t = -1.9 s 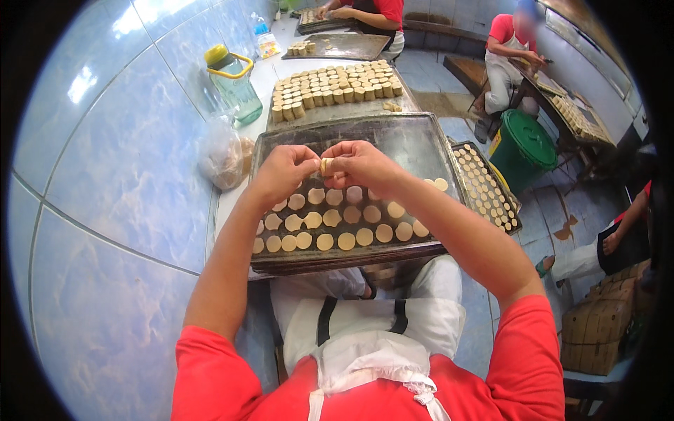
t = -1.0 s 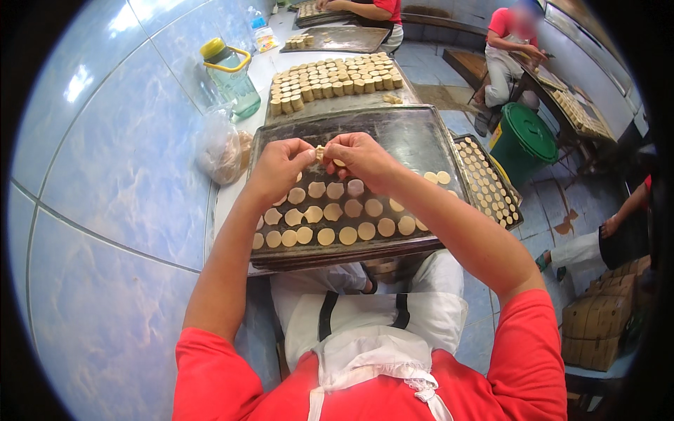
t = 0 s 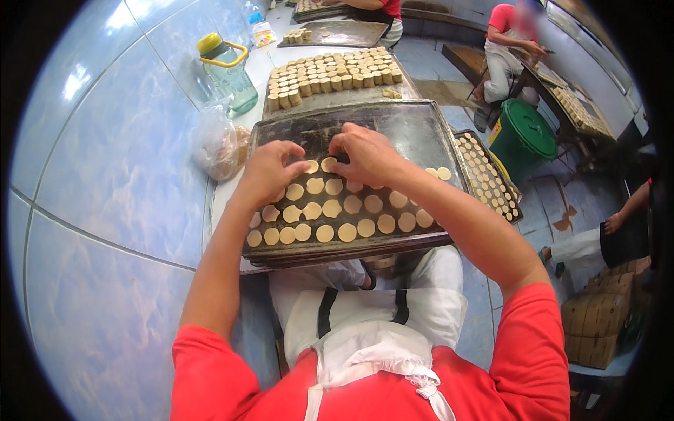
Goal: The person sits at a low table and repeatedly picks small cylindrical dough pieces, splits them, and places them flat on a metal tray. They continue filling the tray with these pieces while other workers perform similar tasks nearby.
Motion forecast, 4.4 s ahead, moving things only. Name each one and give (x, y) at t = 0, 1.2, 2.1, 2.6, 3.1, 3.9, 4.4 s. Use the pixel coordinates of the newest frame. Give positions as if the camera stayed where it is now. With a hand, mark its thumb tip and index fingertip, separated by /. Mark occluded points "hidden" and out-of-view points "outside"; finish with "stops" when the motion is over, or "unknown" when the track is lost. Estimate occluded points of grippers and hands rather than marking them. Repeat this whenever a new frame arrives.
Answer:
cylindrical stack of dough slices: (331, 163) (365, 151) (398, 151) (419, 155) hidden hidden hidden
left hand: (306, 166)/(299, 158) (357, 150)/(346, 153) (395, 149)/(385, 154) (401, 155)/(391, 154) (353, 145)/(340, 146) (323, 98)/(316, 97) (223, 202)/(222, 202)
right hand: (331, 165)/(336, 154) (365, 151)/(362, 144) (399, 149)/(401, 152) (421, 150)/(422, 150) (529, 278)/(550, 270) (396, 277)/(390, 267) (349, 155)/(347, 141)

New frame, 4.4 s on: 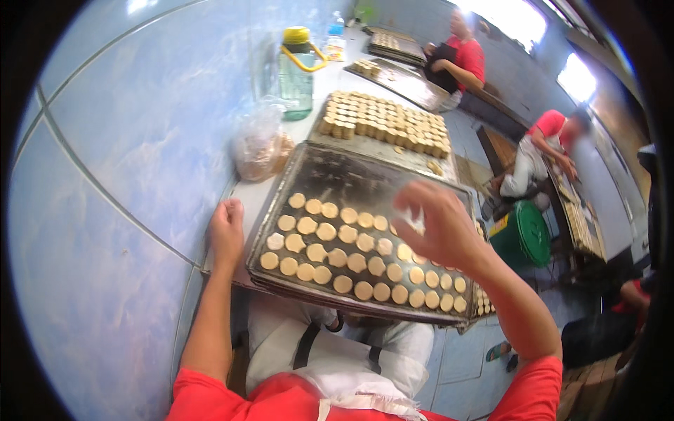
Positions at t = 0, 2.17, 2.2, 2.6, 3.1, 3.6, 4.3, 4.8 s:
loose clear plastic bag with brown contents: (258, 142) (357, 76) (349, 82) (281, 113) stops
knotted bag of brown filling: (280, 154) (280, 154) (280, 154) (280, 154) (267, 155) (365, 62) (432, 70) (416, 48)
left hand: (241, 200)/(239, 199) (248, 229)/(249, 228) (248, 229)/(249, 227) (250, 226)/(250, 225) (251, 227)/(251, 225) stops
right hand: (397, 221)/(401, 207) (381, 36)/(375, 43) (374, 40)/(368, 47) (295, 85)/(296, 82) (272, 147)/(282, 142) (379, 46)/(376, 50) (443, 61)/(444, 63) (393, 63)/(394, 64)

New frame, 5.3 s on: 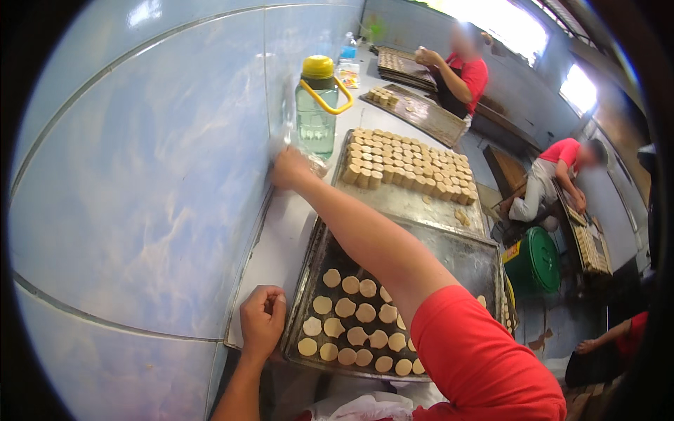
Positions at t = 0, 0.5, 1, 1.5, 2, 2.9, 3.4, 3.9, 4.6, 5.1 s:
cylindrical stack of dough slices: hidden hidden (390, 179) (474, 251) (505, 281) (500, 282) (471, 275) (480, 272) (458, 270) (437, 269)
left hand: (279, 296)/(280, 295) (281, 295)/(281, 292) (275, 281)/(276, 280) (467, 253)/(458, 252) (484, 289)/(473, 284) (491, 279)/(479, 275) (458, 272)/(448, 266) (482, 267)/(470, 267) (448, 264)/(437, 262) (429, 262)/(418, 263)
right hand: (272, 171)/(282, 153) (376, 180)/(383, 162) (385, 189)/(385, 181) (474, 252)/(463, 241) (505, 284)/(499, 275) (502, 280)/(497, 283) (478, 275)/(477, 269) (484, 267)/(474, 262) (465, 274)/(462, 277) (444, 268)/(443, 266)

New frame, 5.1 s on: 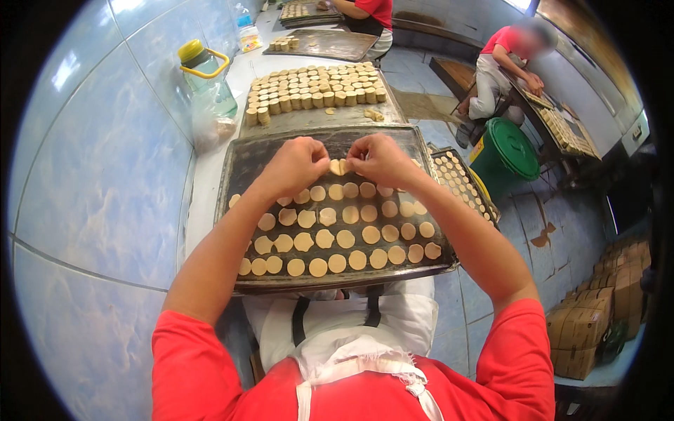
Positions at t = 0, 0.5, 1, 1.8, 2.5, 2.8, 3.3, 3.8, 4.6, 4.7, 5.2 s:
cylindrical stack of dough slices: (343, 166) (331, 152) (330, 165) (292, 166) (261, 169) (252, 162) (269, 156) (291, 161) hidden hidden hidden
left hand: (328, 161)/(322, 166) (330, 151)/(325, 158) (313, 163)/(306, 170) (276, 171)/(271, 176) (242, 176)/(240, 181) (243, 162)/(244, 167) (254, 162)/(250, 166) (251, 162)/(245, 165) (215, 187)/(216, 195) stops
right hand: (351, 162)/(353, 163) (331, 153)/(328, 148) (325, 161)/(328, 159) (287, 167)/(290, 163) (255, 169)/(257, 165) (250, 161)/(256, 155) (267, 154)/(270, 157) (298, 156)/(300, 143) (303, 126)/(316, 132) (303, 127)/(318, 133) (272, 120)/(277, 101)

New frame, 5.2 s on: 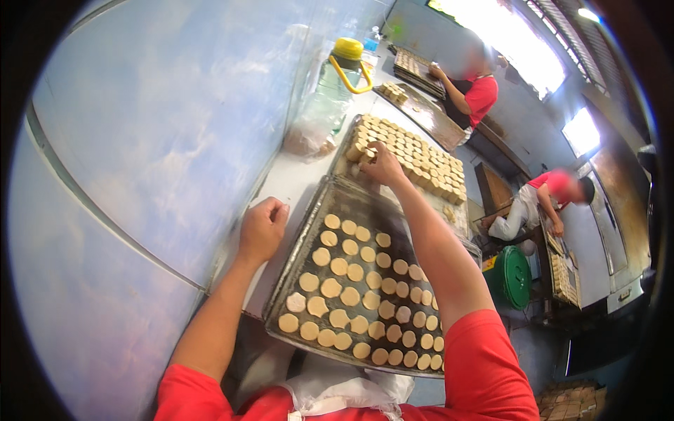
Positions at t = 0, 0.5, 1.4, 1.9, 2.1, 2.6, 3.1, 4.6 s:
cylindrical stack of dough slices: (370, 154) (394, 174) (423, 239) (426, 243) (421, 245) (451, 252) (458, 260) (473, 259)
left hand: (287, 208)/(282, 213) (286, 203)/(283, 206) (401, 233)/(387, 228) (423, 241)/(412, 244) (421, 242)/(408, 243) (451, 250)/(438, 247) (459, 259)/(445, 256) (468, 255)/(457, 251)
right hand: (361, 165)/(373, 148) (387, 176)/(385, 168) (424, 238)/(416, 232) (432, 248)/(426, 248) (420, 249)/(418, 243) (454, 251)/(444, 242) (462, 261)/(454, 253) (478, 259)/(472, 251)

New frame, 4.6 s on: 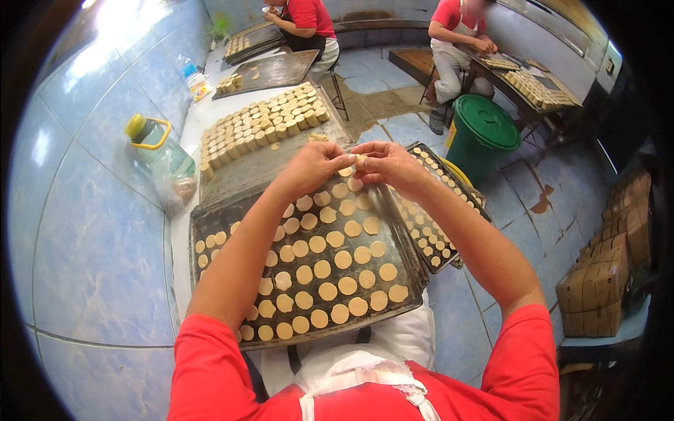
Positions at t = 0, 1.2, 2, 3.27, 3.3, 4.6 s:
cylindrical stack of dough slices: (358, 161) (307, 178) (274, 187) hidden hidden hidden
left hand: (348, 163)/(339, 168) (303, 179)/(298, 185) (266, 189)/(264, 195) (191, 239)/(193, 245) (192, 240)/(193, 245) (189, 229)/(191, 230)
right hand: (356, 159)/(353, 155) (304, 178)/(301, 172) (272, 186)/(278, 188) (212, 333)/(194, 334) (212, 336)/(195, 337) (209, 186)/(206, 174)

